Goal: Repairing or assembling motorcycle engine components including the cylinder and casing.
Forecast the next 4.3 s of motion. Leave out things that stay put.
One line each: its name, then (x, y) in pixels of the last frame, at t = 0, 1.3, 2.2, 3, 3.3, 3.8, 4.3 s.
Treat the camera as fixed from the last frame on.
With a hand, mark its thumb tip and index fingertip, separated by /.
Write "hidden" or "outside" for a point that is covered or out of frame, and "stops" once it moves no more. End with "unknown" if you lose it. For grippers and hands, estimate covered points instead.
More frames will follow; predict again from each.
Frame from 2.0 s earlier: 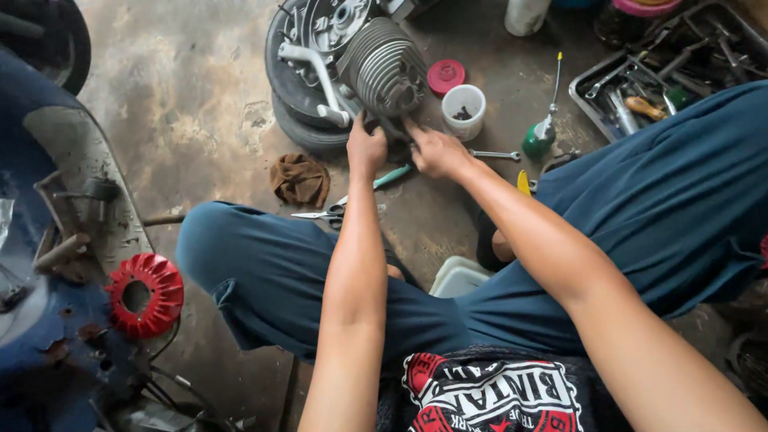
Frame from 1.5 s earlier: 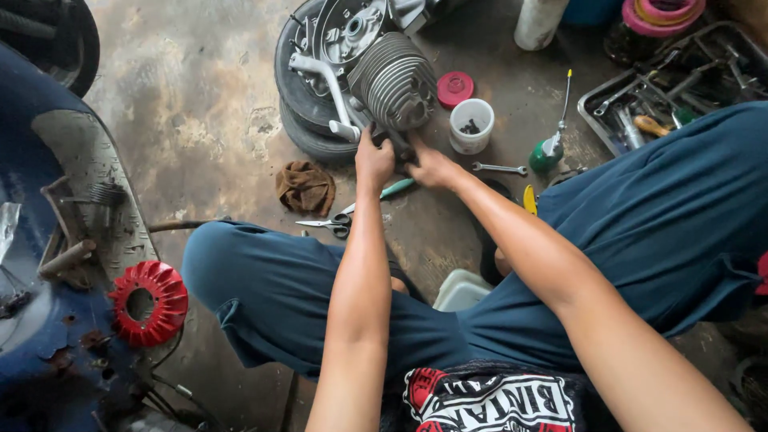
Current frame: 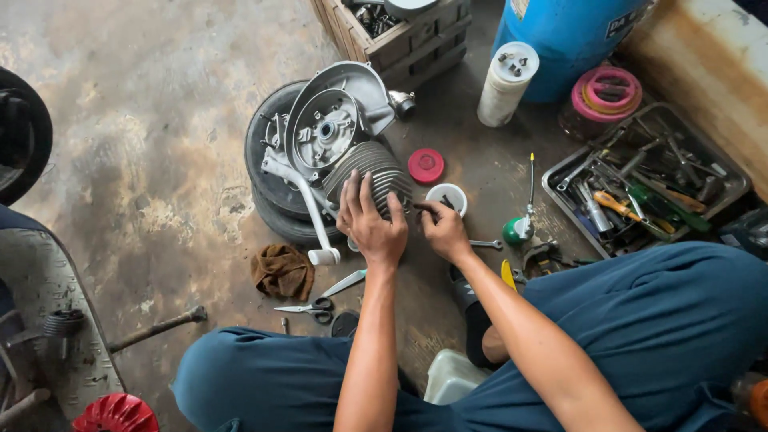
left hand: (393, 194)/(368, 172) (337, 200)/(340, 175) (342, 198)/(342, 177) (557, 102)/(560, 90) (590, 95)/(583, 94) (598, 106)/(605, 88) (594, 107)/(594, 96)
right hand: (425, 213)/(416, 206) (425, 209)/(413, 202) (422, 212)/(414, 203) (607, 85)/(604, 77) (615, 77)/(620, 69) (602, 91)/(611, 83) (605, 87)/(612, 81)

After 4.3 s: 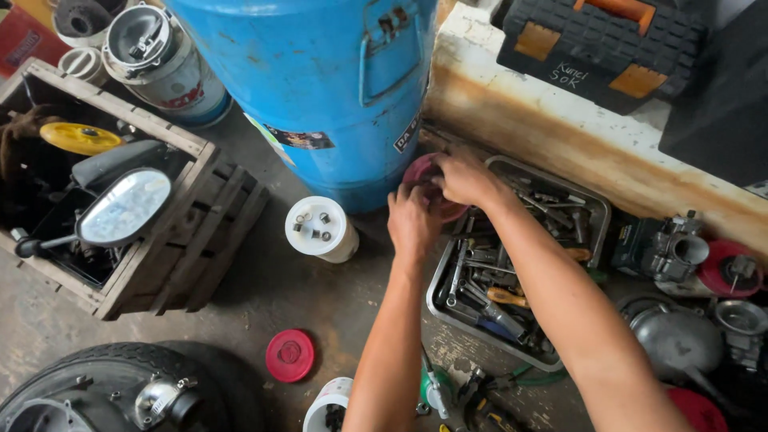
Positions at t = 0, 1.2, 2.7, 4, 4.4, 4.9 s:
pink jar lid: (430, 176) (431, 191) (450, 169) stops
long steel sleeve nut: hidden hidden (367, 388) outside outside outside
left hand: (435, 207)/(428, 194) (414, 202)/(408, 194) (353, 368)/(381, 365) outside outside outside
right hand: (435, 181)/(438, 168) (444, 182)/(438, 165) (372, 391)/(360, 367) outside outside outside

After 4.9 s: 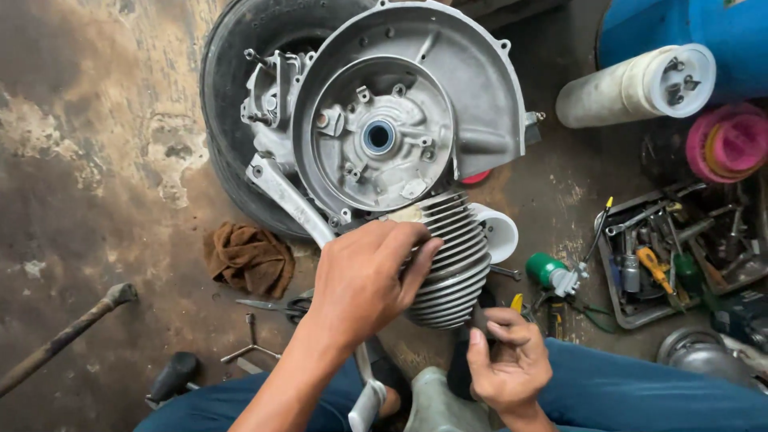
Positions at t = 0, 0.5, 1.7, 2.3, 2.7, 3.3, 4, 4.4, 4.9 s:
long steel sleeve nut: hidden hidden (378, 252) (363, 240) (369, 245) (384, 251) (389, 254) (377, 251) (380, 245)
left hand: (429, 241)/(420, 233) (442, 258)/(428, 255) (423, 244)/(419, 236) (398, 224)/(398, 222) (405, 228)/(405, 225) (421, 235)/(417, 234) (423, 244)/(420, 240) (411, 238)/(409, 235) (410, 235)/(406, 230)
right hand: (476, 338)/(496, 333) (470, 335)/(490, 328) (475, 336)/(482, 330) (476, 335)/(486, 334) (477, 332)/(483, 335) (480, 329)/(482, 333) (475, 330)/(480, 328) (475, 329)/(475, 327) (477, 328)/(475, 321)

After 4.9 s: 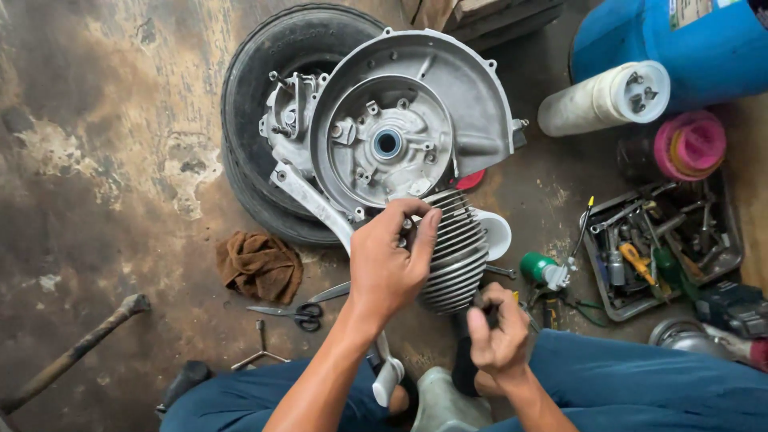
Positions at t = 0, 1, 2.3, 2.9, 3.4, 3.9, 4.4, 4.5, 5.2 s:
long steel sleeve nut: (407, 226) (411, 229) hidden hidden hidden (414, 215) (517, 264) (541, 275) (493, 261)
left hand: (433, 217)/(429, 213) (434, 224)/(430, 220) (442, 226)/(432, 220) (440, 223)/(431, 217) (439, 222)/(430, 214) (435, 228)/(437, 202) (530, 292)/(557, 238) (525, 282)/(562, 234) (464, 238)/(483, 216)
right hand: (479, 309)/(477, 304) (482, 309)/(478, 303) (480, 310)/(484, 302) (484, 310)/(481, 294) (484, 303)/(475, 298) (536, 282)/(509, 280) (537, 284)/(541, 271) (543, 279)/(545, 266) (490, 273)/(498, 271)

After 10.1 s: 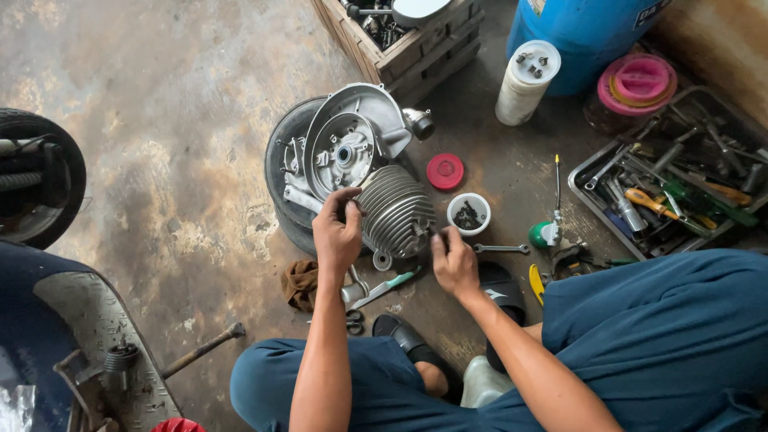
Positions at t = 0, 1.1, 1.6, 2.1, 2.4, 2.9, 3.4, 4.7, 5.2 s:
left hand: (350, 204)/(360, 190) (351, 204)/(362, 190) (350, 204)/(362, 191) (350, 204)/(362, 190) (350, 205)/(362, 191) (341, 206)/(357, 190) (341, 203)/(356, 189) (340, 206)/(355, 191) (340, 194)/(351, 177)
right hand: (438, 237)/(438, 242) (438, 237)/(438, 242) (439, 235)/(439, 247) (440, 233)/(437, 242) (441, 234)/(435, 246) (439, 233)/(436, 245) (436, 236)/(436, 241) (437, 232)/(437, 242) (455, 212)/(444, 219)

